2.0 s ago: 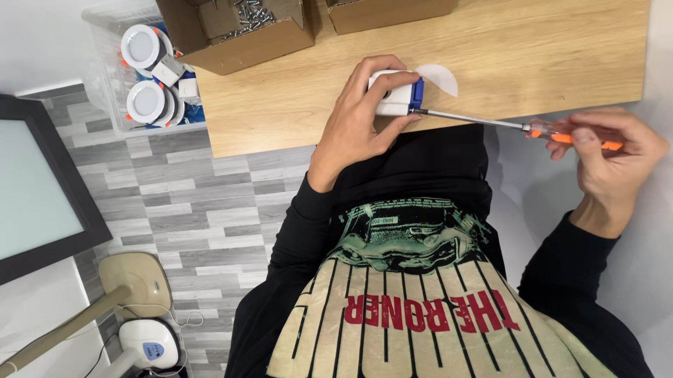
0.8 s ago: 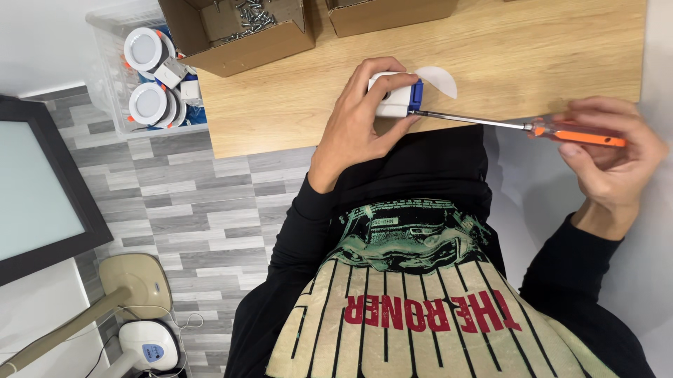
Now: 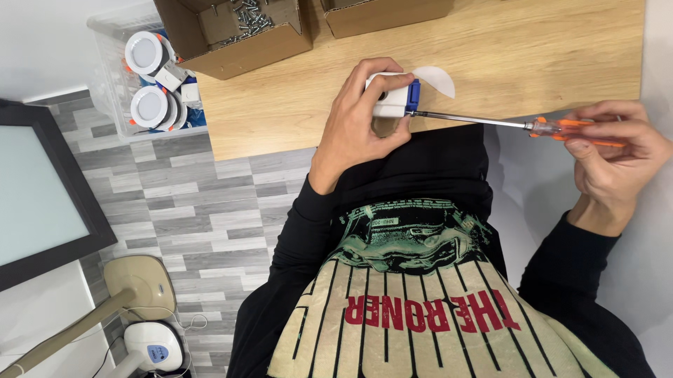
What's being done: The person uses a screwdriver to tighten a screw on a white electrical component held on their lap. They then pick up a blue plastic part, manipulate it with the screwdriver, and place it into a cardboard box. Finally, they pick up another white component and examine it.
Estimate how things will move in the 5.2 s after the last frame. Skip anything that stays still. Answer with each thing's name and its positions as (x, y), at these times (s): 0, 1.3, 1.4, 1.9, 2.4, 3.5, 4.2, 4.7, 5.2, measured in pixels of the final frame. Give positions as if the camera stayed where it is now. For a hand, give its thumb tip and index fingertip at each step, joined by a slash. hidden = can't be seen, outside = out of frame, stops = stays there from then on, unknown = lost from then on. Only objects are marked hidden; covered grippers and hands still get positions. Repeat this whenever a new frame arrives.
orange-handled screwdriver: (528, 126) (563, 103) (566, 97) (563, 111) (529, 117) (515, 125) (510, 125) stops
left hand: (406, 117)/(408, 80) (259, 15)/(247, 28) (302, 43)/(295, 48) (417, 118)/(397, 79) (399, 125)/(393, 100) (414, 123)/(407, 92) stops
right hand: (567, 137)/(586, 131) (606, 129)/(628, 118) (608, 129)/(631, 120) (643, 115)/(645, 110) (592, 116)/(606, 110) (573, 118)/(562, 119) (564, 139)/(564, 116) (544, 138)/(563, 125) (555, 127)/(555, 119)

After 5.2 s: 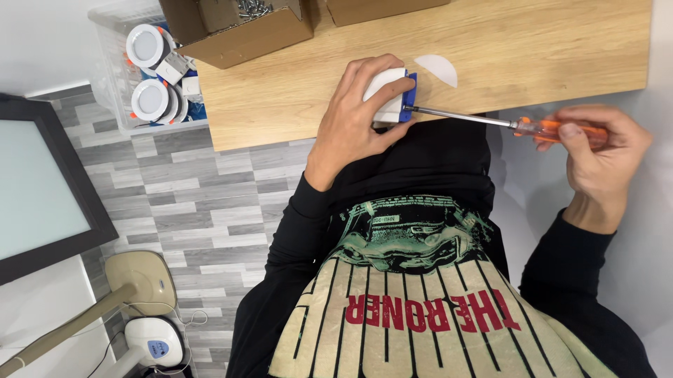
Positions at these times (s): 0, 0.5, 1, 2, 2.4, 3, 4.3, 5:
orange-handled screwdriver: (513, 125) (514, 123) (518, 123) (518, 127) (521, 125) (521, 126) (530, 122) (545, 113)
small silver screw: (406, 107) (406, 107) (406, 107) (406, 107) (406, 107) (406, 108) (411, 103) outside
left hand: (415, 114)/(410, 84) (413, 113)/(410, 83) (412, 114)/(410, 84) (401, 110)/(408, 86) (399, 110)/(407, 85) (400, 109)/(408, 84) (413, 106)/(411, 90) outside
right hand: (562, 122)/(563, 114) (574, 123)/(558, 108) (549, 136)/(574, 123) (583, 118)/(562, 114) (560, 138)/(576, 124) (566, 128)/(577, 119) (559, 138)/(577, 137) (583, 134)/(601, 126)

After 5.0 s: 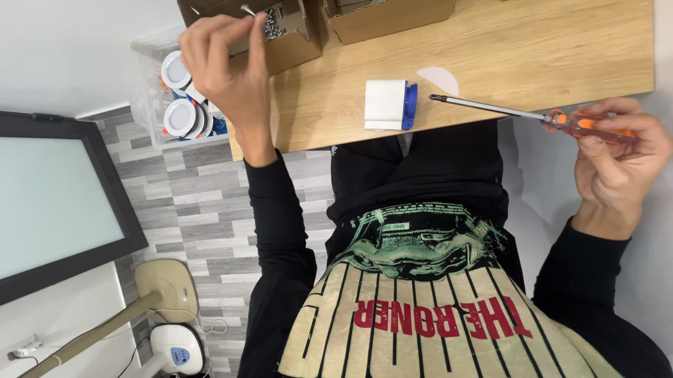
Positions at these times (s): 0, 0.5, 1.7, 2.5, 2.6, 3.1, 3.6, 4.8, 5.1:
orange-handled screwdriver: (545, 118) (550, 121) (533, 118) (522, 122) stops
left hand: (261, 13)/(250, 22) (413, 113)/(394, 77) (418, 116)/(405, 103) (413, 115)/(414, 100) stops
right hand: (583, 136)/(601, 128) (628, 112)/(624, 109) (604, 113)/(609, 106) (580, 106)/(573, 123) (583, 103)/(573, 134) (555, 131)/(563, 114) (580, 130)/(562, 102) (563, 127)/(570, 117) (548, 140)/(576, 118)

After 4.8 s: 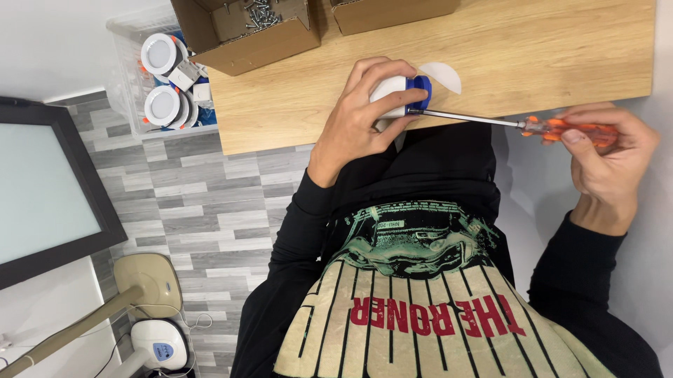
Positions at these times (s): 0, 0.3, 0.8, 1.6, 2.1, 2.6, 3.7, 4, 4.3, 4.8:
orange-handled screwdriver: (520, 125) (520, 122) (521, 124) (522, 119) (521, 118) (526, 108) (526, 106) (521, 108) (527, 115) (547, 121)
small silver screw: (411, 111) (411, 111) (411, 111) (410, 110) (409, 109) (411, 108) (411, 104) (409, 104) (410, 105) (420, 100)
left hand: (418, 110)/(425, 95) (419, 110)/(425, 96) (419, 112)/(423, 97) (406, 112)/(421, 98) (403, 112)/(420, 99) (407, 109)/(423, 96) (409, 105)/(422, 93) (412, 109)/(417, 93) (409, 105)/(423, 92) (420, 100)/(422, 91)
right hand: (565, 128)/(572, 117) (550, 140)/(579, 119) (569, 125)/(573, 116) (565, 124)/(572, 115) (576, 98)/(565, 105) (561, 126)/(590, 100) (566, 126)/(586, 138) (560, 142)/(580, 89) (577, 116)/(578, 105) (598, 129)/(619, 141)

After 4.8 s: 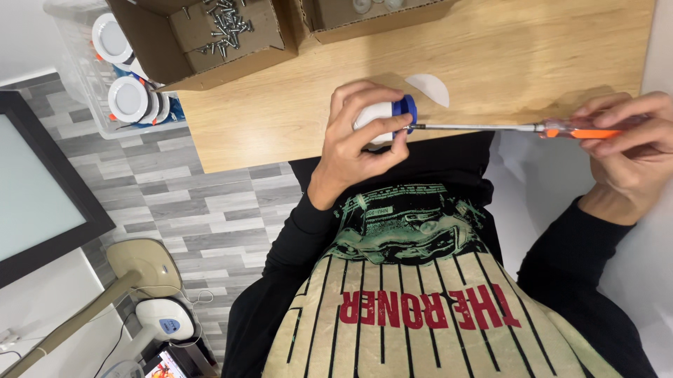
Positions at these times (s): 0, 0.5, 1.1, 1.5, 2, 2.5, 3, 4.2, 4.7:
orange-handled screwdriver: (534, 128) (563, 113) (587, 93) (560, 110) (543, 109) (534, 115) (533, 116) (533, 117) (527, 123)
white component with blue cap: (385, 120) (385, 122) (385, 122) (386, 123) (381, 104) (383, 98) stops
small silver screw: (407, 127) (373, 113) hidden hidden hidden hidden hidden hidden hidden
left hand: (407, 125)/(409, 119) (369, 118)/(365, 117) (282, 56)/(251, 70) (422, 150)/(396, 96) (412, 123)/(394, 97) (408, 118)/(399, 96) (403, 112)/(399, 97) (400, 111)/(403, 96) (398, 109)/(403, 98)
right hand: (583, 140)/(602, 152) (619, 123)/(632, 117) (649, 105)/(625, 84) (648, 102)/(633, 91) (644, 97)/(621, 93) (632, 103)/(608, 99) (630, 101)/(608, 98) (623, 100)/(604, 97) (592, 112)/(584, 100)

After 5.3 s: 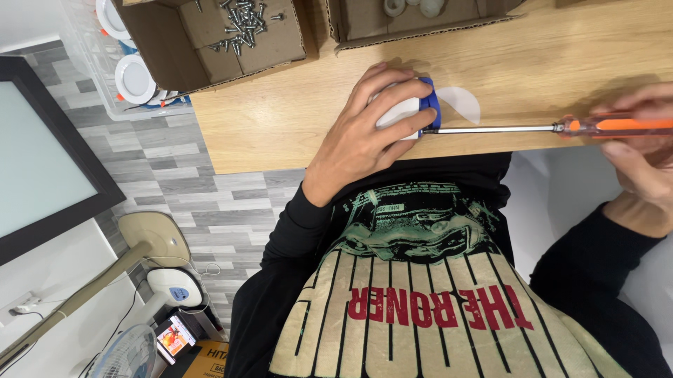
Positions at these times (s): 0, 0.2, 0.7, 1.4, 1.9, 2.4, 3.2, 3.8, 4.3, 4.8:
orange-handled screwdriver: (556, 128) (554, 134) (557, 131) (558, 131) (555, 135) (557, 127) (554, 133) (569, 129) (582, 98) (599, 62)
white component with blue cap: (406, 111) (405, 111) (406, 112) (407, 112) (405, 111) (405, 110) (405, 111) (405, 111) (399, 114) (393, 125)
left hand: (423, 123)/(430, 113) (423, 126)/(430, 114) (424, 126)/(430, 114) (424, 123)/(435, 113) (424, 130)/(432, 113) (417, 132)/(428, 119) (419, 132)/(426, 122) (432, 126)/(428, 121) (423, 127)/(423, 116) (213, 27)/(191, 40)
right hand: (610, 146)/(626, 116) (649, 111)/(631, 100) (612, 145)/(649, 121) (611, 143)/(648, 118) (632, 131)/(663, 86) (610, 139)/(641, 102) (628, 133)/(624, 102) (642, 137)/(640, 122) unknown

